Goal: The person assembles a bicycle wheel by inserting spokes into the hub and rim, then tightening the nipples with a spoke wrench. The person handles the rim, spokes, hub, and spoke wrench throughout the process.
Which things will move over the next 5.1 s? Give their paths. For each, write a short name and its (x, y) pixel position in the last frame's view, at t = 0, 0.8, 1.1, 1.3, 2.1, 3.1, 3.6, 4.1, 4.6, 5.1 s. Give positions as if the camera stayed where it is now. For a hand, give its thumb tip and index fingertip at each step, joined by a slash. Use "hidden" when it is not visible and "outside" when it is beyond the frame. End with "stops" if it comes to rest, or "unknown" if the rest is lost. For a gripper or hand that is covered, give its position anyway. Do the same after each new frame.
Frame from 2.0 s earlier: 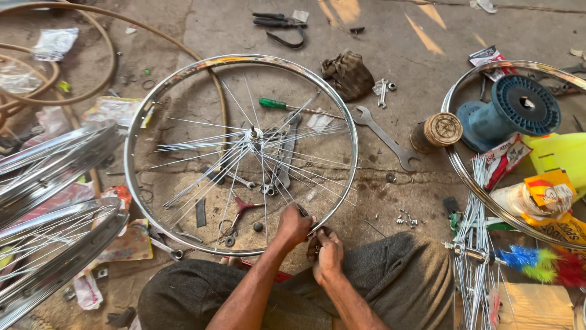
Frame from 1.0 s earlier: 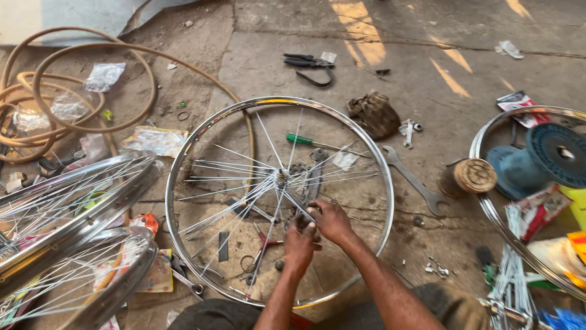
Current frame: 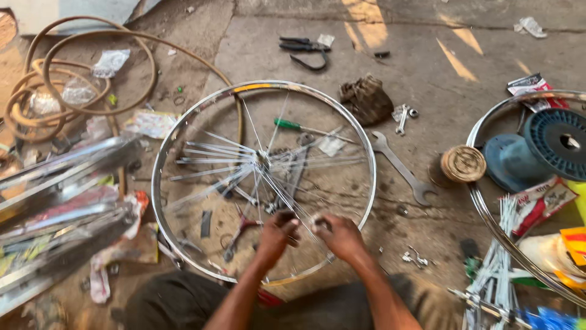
partly laced chrome bicycle wheel: (262, 161) (261, 166) (267, 170) (269, 170) (269, 175) (273, 169) (265, 166) (262, 159) stops
left hand: (299, 218)/(299, 212) (292, 208)/(289, 203) (298, 210)/(292, 202) (297, 207)/(288, 199) (285, 196)/(288, 191) (301, 191)/(304, 189) (321, 246)/(314, 250) (313, 247)/(307, 247) (313, 245)/(310, 252) (318, 250)/(316, 260)
right hand: (314, 228)/(316, 220) (306, 222)/(310, 216) (305, 222)/(307, 218) (307, 223)/(307, 220) (308, 221)/(307, 218) (324, 228)/(324, 224) (349, 236)/(349, 230) (341, 240)/(340, 238) (349, 238)/(347, 235) (364, 255)/(364, 251)

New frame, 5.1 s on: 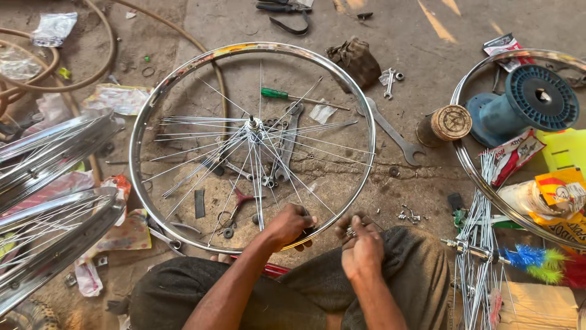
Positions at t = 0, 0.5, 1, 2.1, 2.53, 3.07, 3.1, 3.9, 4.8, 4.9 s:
left hand: (314, 217)/(312, 228) (318, 215)/(317, 223) (318, 213)/(313, 214) (320, 210)/(317, 208) (321, 211)/(316, 213) (316, 207)/(310, 209) stops
right hand: (359, 218)/(358, 214) (349, 217)/(349, 214) (339, 218)/(340, 213) (339, 217)/(341, 213) (338, 217)/(339, 214) (322, 231)/(322, 226) (322, 231)/(322, 226) (321, 229)/(321, 225) (326, 223)/(323, 221) (329, 225)/(324, 222)

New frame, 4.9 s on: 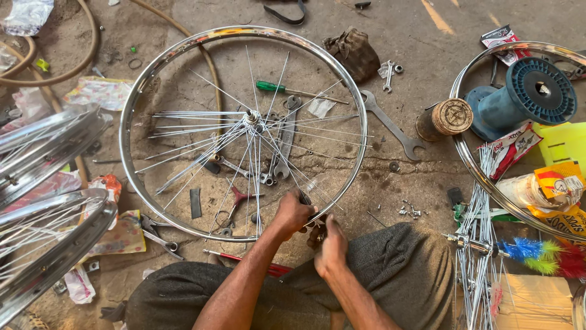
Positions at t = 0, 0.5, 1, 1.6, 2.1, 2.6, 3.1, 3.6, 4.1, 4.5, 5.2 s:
partly laced chrome bicycle wheel: (253, 122) (252, 122) (252, 121) (249, 121) (247, 125) (248, 127) (249, 109) (251, 120) stops
left hand: (315, 207)/(307, 204) (314, 207)/(308, 204) (315, 207)/(306, 204) (302, 213)/(302, 206) (303, 213)/(293, 220) (320, 212)/(313, 221) (301, 196)/(295, 207) (316, 214)/(311, 217) (316, 214)/(310, 218) (318, 211)/(311, 214) (318, 210)/(314, 208)
right hand: (327, 221)/(321, 218) (323, 222)/(321, 215) (322, 224)/(320, 217) (338, 208)/(329, 212) (327, 218)/(312, 232) (335, 222)/(332, 224) (327, 208)/(326, 210) (352, 217)/(353, 209) (354, 213)/(352, 207) (324, 231)/(324, 227) (326, 227)/(330, 223)

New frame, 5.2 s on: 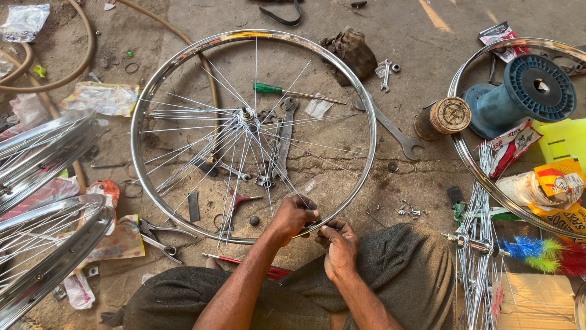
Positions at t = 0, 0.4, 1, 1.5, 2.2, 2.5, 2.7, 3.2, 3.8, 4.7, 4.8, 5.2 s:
left hand: (317, 211)/(314, 210) (316, 213)/(311, 214) (317, 211)/(313, 211) (311, 209)/(307, 217) (308, 208)/(306, 215) (309, 208)/(305, 212) (310, 207)/(305, 212) (310, 207)/(308, 212) (312, 208)/(308, 215) (308, 207)/(302, 208) (310, 207)/(304, 210) (303, 210)/(302, 214)
right hand: (325, 228)/(329, 224) (332, 223)/(334, 217) (328, 224)/(328, 221) (323, 228)/(323, 224) (315, 229)/(316, 224) (315, 227)/(315, 222) (317, 226)/(315, 220) (318, 221)/(315, 220) (322, 221)/(315, 219) (318, 220)/(314, 219) (315, 223)/(313, 217) (314, 223)/(311, 220)

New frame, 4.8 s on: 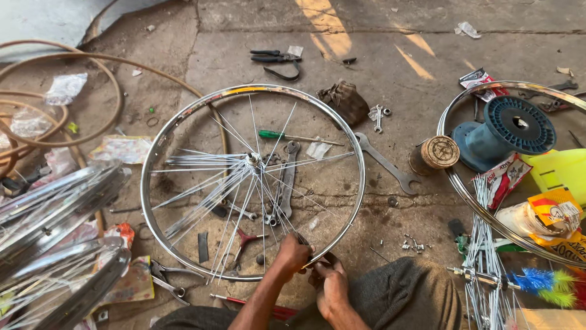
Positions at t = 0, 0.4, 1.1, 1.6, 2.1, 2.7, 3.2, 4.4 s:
partly laced chrome bicycle wheel: (255, 163) (252, 163) (241, 178) (247, 183) (248, 184) (251, 183) (253, 184) (248, 179)
left hand: (315, 245)/(310, 249) (309, 249)/(308, 253) (263, 241)/(251, 233) (275, 226)/(269, 220) (275, 212)/(275, 214) (271, 220)/(268, 214) (272, 226)/(271, 217) (288, 211)/(292, 209)
right hand: (322, 262)/(320, 256) (320, 262)/(318, 259) (339, 232)/(335, 231) (258, 200)/(265, 205) (301, 206)/(305, 205) (262, 172)/(263, 184) (267, 174)/(266, 179) (325, 260)/(322, 264)

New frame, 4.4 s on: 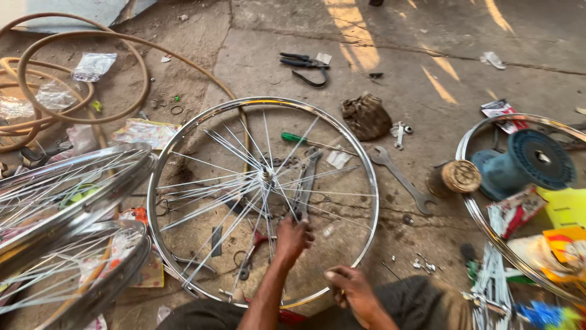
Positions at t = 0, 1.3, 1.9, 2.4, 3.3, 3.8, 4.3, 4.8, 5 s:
left hand: (303, 216)/(306, 215) (329, 250)/(327, 260) (329, 251)/(327, 262) (330, 256)/(326, 266) (330, 255)/(327, 265) (330, 254)/(325, 264) (329, 254)/(327, 265) (324, 249)/(323, 260) (325, 250)/(323, 260)
right hand: (334, 269)/(330, 273) (352, 267)/(353, 264) (344, 266)/(343, 262) (342, 265)/(341, 262) (342, 264)/(341, 260) (342, 264)/(341, 260) (341, 264)/(340, 261) (334, 271)/(333, 267) (331, 272)/(332, 268)

